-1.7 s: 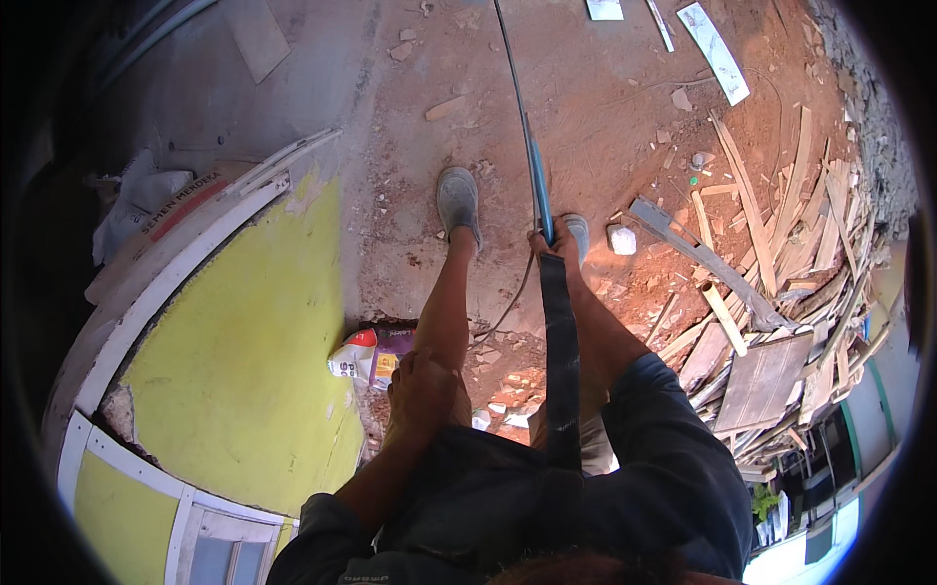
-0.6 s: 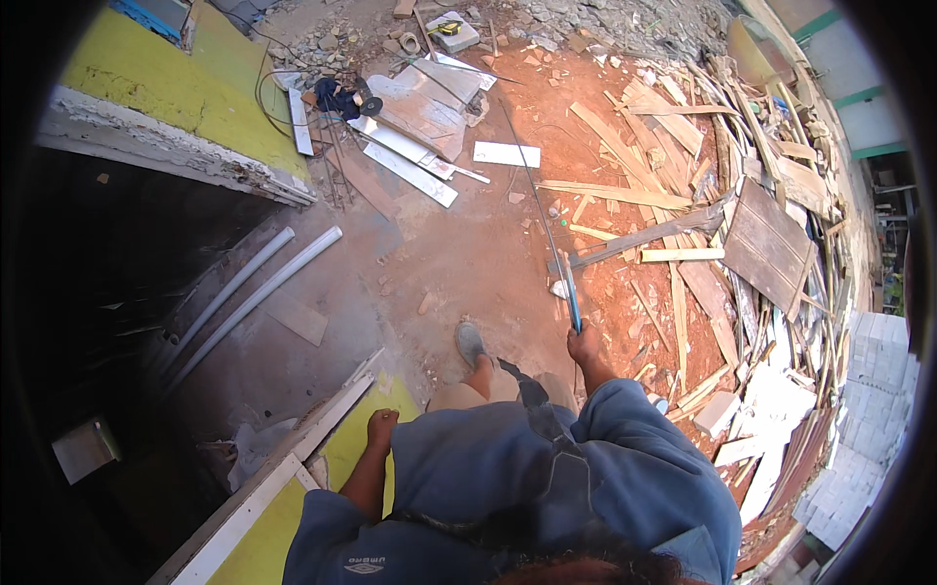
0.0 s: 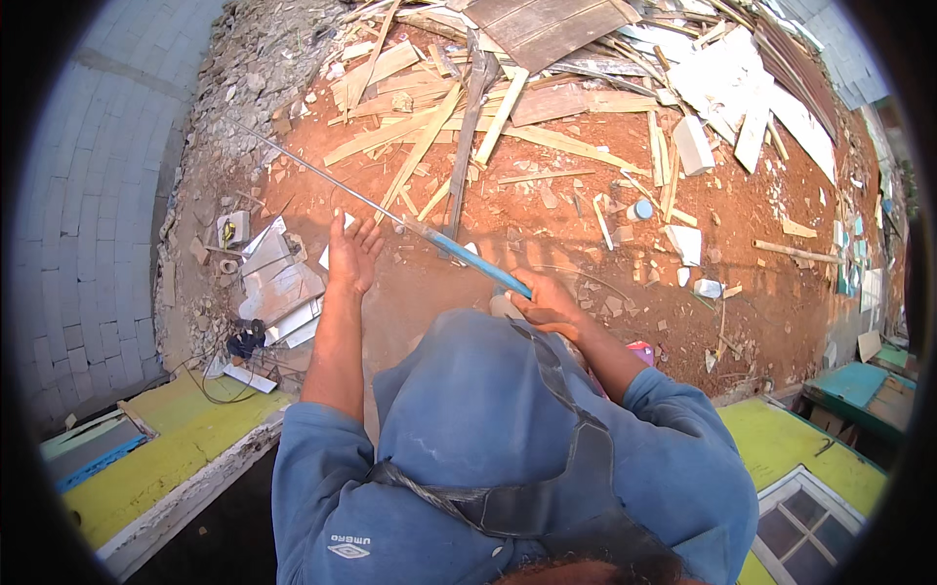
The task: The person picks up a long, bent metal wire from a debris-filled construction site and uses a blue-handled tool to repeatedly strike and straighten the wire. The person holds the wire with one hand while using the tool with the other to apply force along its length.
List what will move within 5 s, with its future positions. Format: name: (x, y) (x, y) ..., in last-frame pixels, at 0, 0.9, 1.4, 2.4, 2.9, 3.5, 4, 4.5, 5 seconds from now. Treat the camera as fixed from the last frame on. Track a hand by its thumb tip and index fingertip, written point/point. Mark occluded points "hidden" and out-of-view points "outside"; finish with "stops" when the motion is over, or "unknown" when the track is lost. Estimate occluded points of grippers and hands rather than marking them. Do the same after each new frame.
long thin metal rod: (417, 230) (460, 256) (487, 237) (497, 234) (492, 255) (490, 254) (500, 251) (555, 240) (570, 229)
blue-handled metal tool: (476, 263) (511, 371) (530, 373) (543, 384) (538, 378) (563, 396) (566, 378) (594, 341) (595, 302)
left hand: (339, 214)/(367, 218) (402, 114)/(403, 140) (441, 75)/(443, 107) (448, 44)/(451, 74) (458, 49)/(458, 86) (417, 66)/(424, 97) (398, 56)/(406, 92) (400, 5)/(405, 50) (353, 37)/(352, 106)
right hand: (511, 298)/(508, 287) (490, 400)/(476, 405) (506, 393)/(495, 399) (537, 411)/(520, 396) (527, 403)/(508, 396) (556, 422)/(535, 417) (559, 406)/(536, 402) (588, 369)/(565, 371) (588, 328)/(566, 335)

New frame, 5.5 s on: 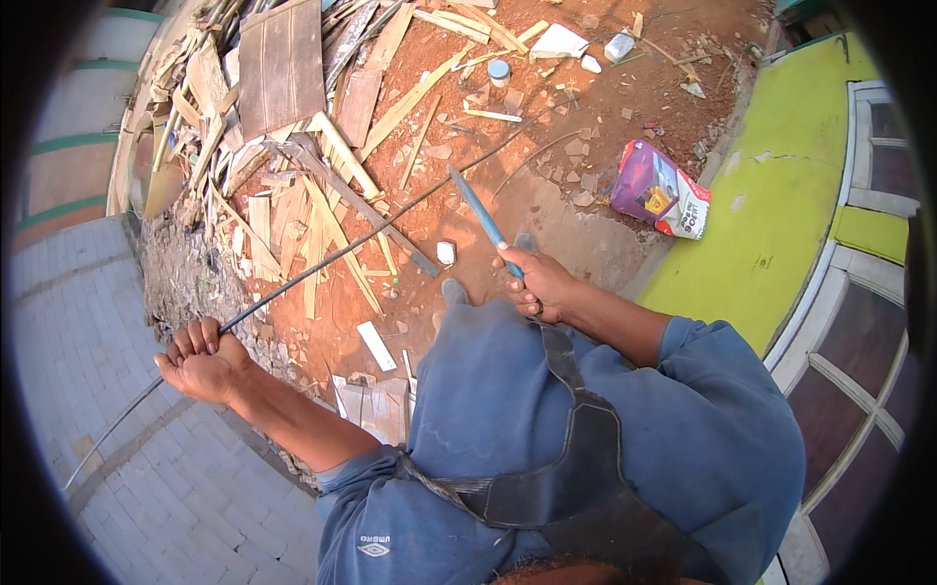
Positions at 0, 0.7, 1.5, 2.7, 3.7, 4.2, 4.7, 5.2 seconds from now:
long thin metal rod: (366, 237) (372, 220) (349, 170) (359, 165) (338, 201) (309, 208) (288, 271) (325, 333)
blue-handled metal tool: (486, 222) (540, 185) (521, 146) (524, 118) (516, 118) (450, 161) (416, 243) (462, 317)
left hand: (155, 351)/(180, 359) (148, 312)/(169, 319) (93, 254)/(122, 239) (83, 336)/(114, 301) (122, 363)/(147, 325) (122, 341)/(147, 307) (119, 404)/(132, 378) (181, 478)/(193, 454)
right hand: (503, 247)/(496, 270) (561, 201)/(555, 218) (541, 161)/(539, 177) (543, 130)/(550, 149) (542, 125)/(558, 141) (504, 162)/(531, 186) (466, 256)/(488, 284) (501, 336)/(516, 362)

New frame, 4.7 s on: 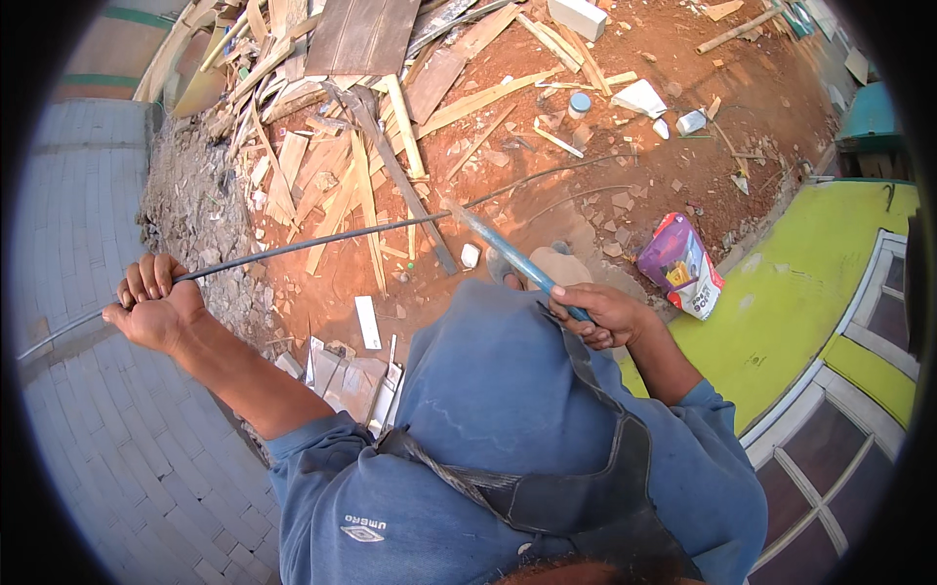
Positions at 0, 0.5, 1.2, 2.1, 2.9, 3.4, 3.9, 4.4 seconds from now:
long thin metal rod: (359, 233) (382, 312) (354, 349) (353, 355) (331, 325) (360, 326) (363, 354) (373, 360)
blue-handled metal tool: (512, 256) (529, 339) (517, 374) (474, 371) (476, 390) (495, 368) (476, 328) (487, 350)
left hand: (103, 319)/(131, 295) (162, 428)/(188, 408) (151, 506)/(169, 492) (156, 482)/(171, 464) (103, 491)/(126, 486) (146, 476)/(166, 464) (219, 544)/(230, 516) (193, 505)/(208, 490)
right hand: (558, 286)/(568, 318) (557, 365)/(559, 392) (531, 398)/(522, 417) (486, 391)/(484, 409) (483, 412)/(474, 430) (503, 385)/(498, 405) (486, 341)/(487, 364) (497, 357)/(501, 380)

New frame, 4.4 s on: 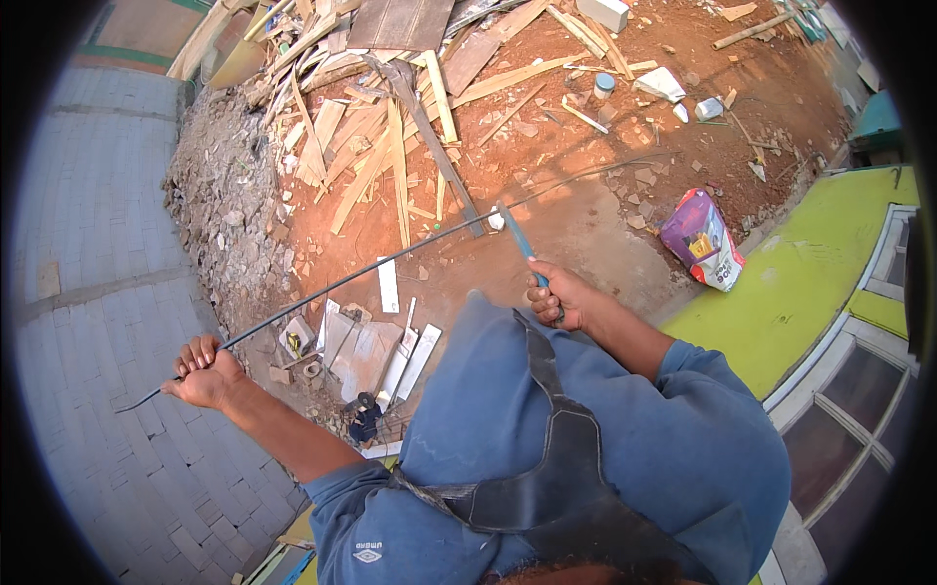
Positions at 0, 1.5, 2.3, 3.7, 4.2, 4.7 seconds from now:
long thin metal rod: (403, 252) (423, 207) (436, 211) (416, 238) (450, 220) (465, 218)
blue-handled metal tool: (523, 246) (570, 251) (608, 263) (558, 228) (582, 241) (618, 239)
left hand: (162, 395)/(184, 372) (101, 347)/(123, 331) (86, 369)/(116, 351) (124, 460)/(160, 434) (128, 382)/(155, 367) (128, 362)/(154, 361)
right hand: (532, 255)/(536, 279) (572, 280)/(569, 304) (619, 285)/(615, 314) (560, 257)/(560, 288) (588, 267)/(581, 293) (611, 255)/(604, 274)

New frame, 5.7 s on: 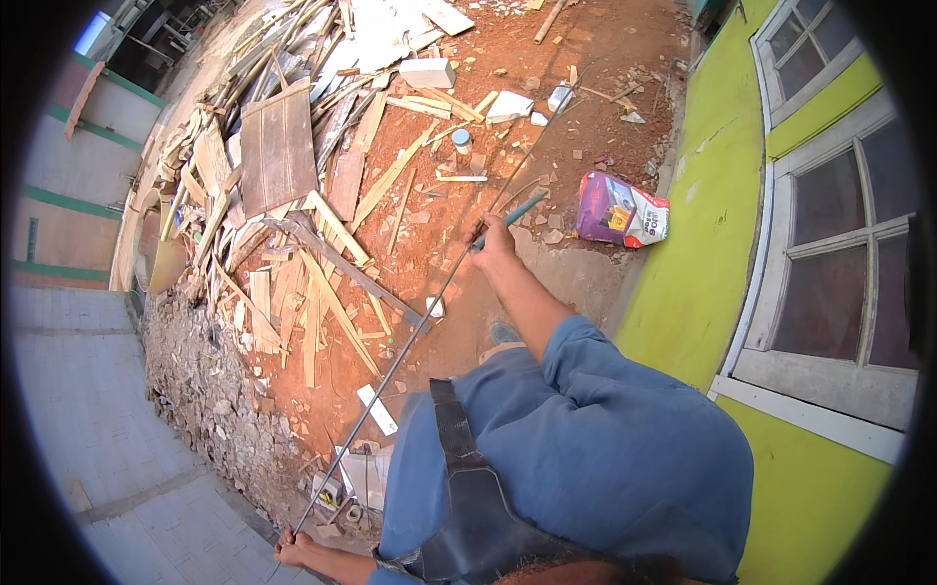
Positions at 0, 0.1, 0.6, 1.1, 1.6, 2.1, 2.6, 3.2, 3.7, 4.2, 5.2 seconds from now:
long thin metal rod: (442, 292) (443, 275) (432, 173) (446, 75) (458, 67) (496, 80) (494, 77) (487, 71) (483, 77) (456, 61) (476, 89)
blue-handled metal tool: (509, 219) (508, 206) (467, 167) (488, 151) (625, 13) outside outside outside outside outside outside
left hand: (267, 548)/(277, 541) (282, 515)/(292, 509) (376, 246)/(368, 223) (434, 96)/(443, 126) (386, 171)/(387, 181) (392, 187)/(395, 194) (399, 183)/(401, 191) (399, 191)/(401, 198) (393, 194)/(397, 202) (355, 177)/(356, 193) (389, 198)/(390, 214)
right hand: (483, 214)/(481, 218) (482, 199)/(479, 203) (432, 169)/(416, 178) (454, 150)/(436, 150) (619, 40)/(607, 42) (686, 5)/(693, 14) (664, 15)/(667, 23) (647, 9)/(650, 13) (647, 17)/(649, 22) (644, 13)/(641, 45) (637, 18)/(637, 48)

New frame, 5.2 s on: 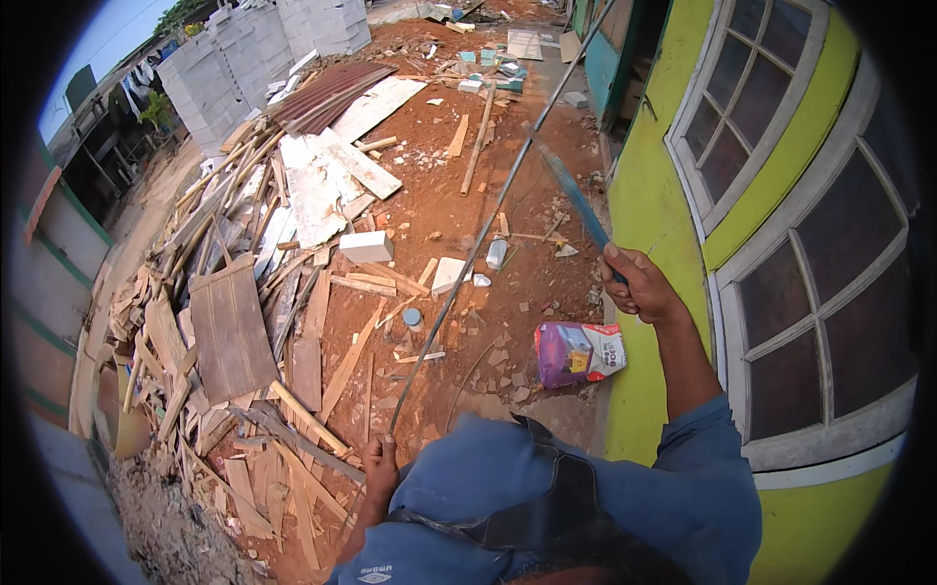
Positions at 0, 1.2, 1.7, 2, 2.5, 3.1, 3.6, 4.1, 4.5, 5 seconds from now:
long thin metal rod: (445, 310) (345, 339) (249, 328) (281, 346) (280, 345) (297, 353) (274, 367) (256, 341) (243, 339) (272, 430)
blue-handled metal tool: (581, 209) (543, 305) (477, 357) (473, 369) (476, 372) (437, 388) (423, 385) (403, 375) (395, 370) (354, 363)
left hand: (386, 435)/(391, 448) (339, 374)/(350, 393) (208, 287)/(239, 305) (261, 344)/(293, 342) (274, 348)/(281, 326) (297, 355)/(298, 338) (273, 367)/(277, 352) (261, 345)/(265, 331) (249, 338)/(254, 328) (279, 425)/(277, 418)
right hand: (611, 247)/(611, 279) (546, 347)/(551, 363) (504, 391)/(513, 398) (505, 398)/(515, 405) (504, 397)/(511, 404) (470, 399)/(475, 409) (451, 397)/(468, 396) (433, 389)/(449, 387) (429, 375)/(445, 371) (390, 368)/(402, 360)

